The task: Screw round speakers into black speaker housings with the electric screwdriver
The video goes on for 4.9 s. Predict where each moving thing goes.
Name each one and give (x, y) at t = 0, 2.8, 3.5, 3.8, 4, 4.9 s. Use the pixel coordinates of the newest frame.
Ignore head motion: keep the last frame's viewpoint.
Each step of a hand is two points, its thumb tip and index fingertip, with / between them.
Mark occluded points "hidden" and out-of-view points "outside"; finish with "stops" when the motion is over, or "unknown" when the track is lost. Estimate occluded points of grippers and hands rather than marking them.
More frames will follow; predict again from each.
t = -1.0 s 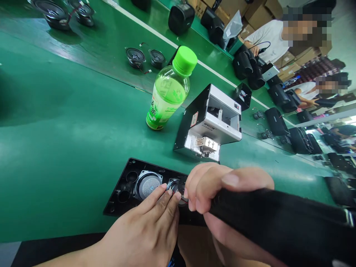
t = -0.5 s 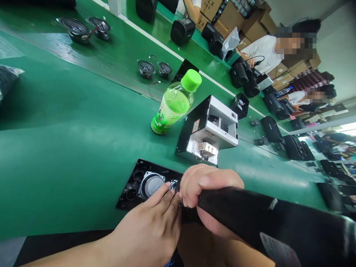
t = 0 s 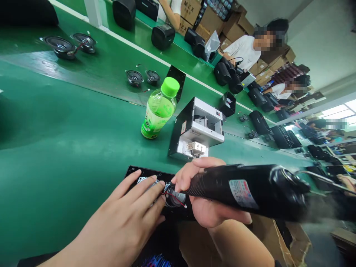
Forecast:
black electric screwdriver: (242, 191) (326, 257) (283, 149) (279, 182) (260, 168) (245, 163)
left hand: (162, 214)/(166, 201) (144, 198)/(151, 184) (133, 190)/(149, 183) (134, 190)/(152, 186) (134, 196)/(151, 188) (136, 198)/(150, 189)
right hand: (244, 227)/(199, 165) (208, 254)/(193, 199) outside/(263, 124) (343, 181)/(270, 153) (284, 175)/(218, 149) (269, 172)/(208, 148)

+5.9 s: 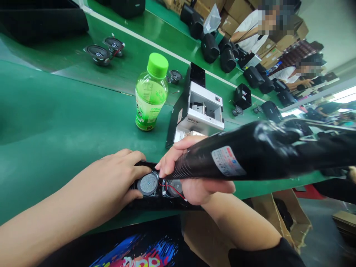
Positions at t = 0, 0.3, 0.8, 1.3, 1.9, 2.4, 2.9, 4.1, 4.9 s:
black electric screwdriver: (239, 154) (333, 152) (312, 112) (282, 155) (227, 233) outside hidden (241, 138) (212, 137)
left hand: (137, 190)/(149, 180) (137, 187)/(149, 177) (135, 188)/(147, 176) (136, 190)/(148, 179) (135, 191)/(146, 181) (137, 192)/(145, 183) (137, 190)/(149, 175) (151, 211)/(147, 154) (154, 210)/(151, 154)

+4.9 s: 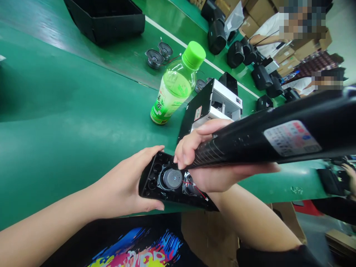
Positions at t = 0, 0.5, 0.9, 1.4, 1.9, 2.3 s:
black electric screwdriver: (273, 137) (281, 148) outside (352, 127) hidden hidden
left hand: (163, 205)/(165, 149) (160, 201)/(162, 148) (155, 200)/(158, 148) (154, 200)/(156, 148) (161, 204)/(164, 149) (162, 207)/(165, 148)

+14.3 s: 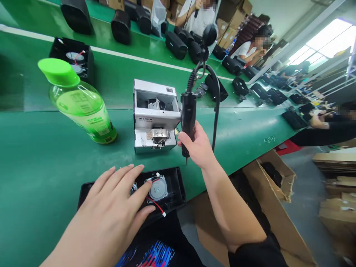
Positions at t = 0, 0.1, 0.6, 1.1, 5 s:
black electric screwdriver: (188, 122) (201, 121) (235, 116) (263, 84) hidden
black speaker housing: (136, 194) (135, 195) (126, 200) (137, 195) (127, 197)
left hand: (142, 198)/(147, 185) (151, 192)/(152, 181) (146, 194)/(152, 183) (149, 200)/(157, 180) (147, 197)/(151, 189)
right hand: (177, 131)/(180, 121) (191, 124)/(189, 118) (251, 110)/(212, 108) (308, 78)/(199, 92) unknown

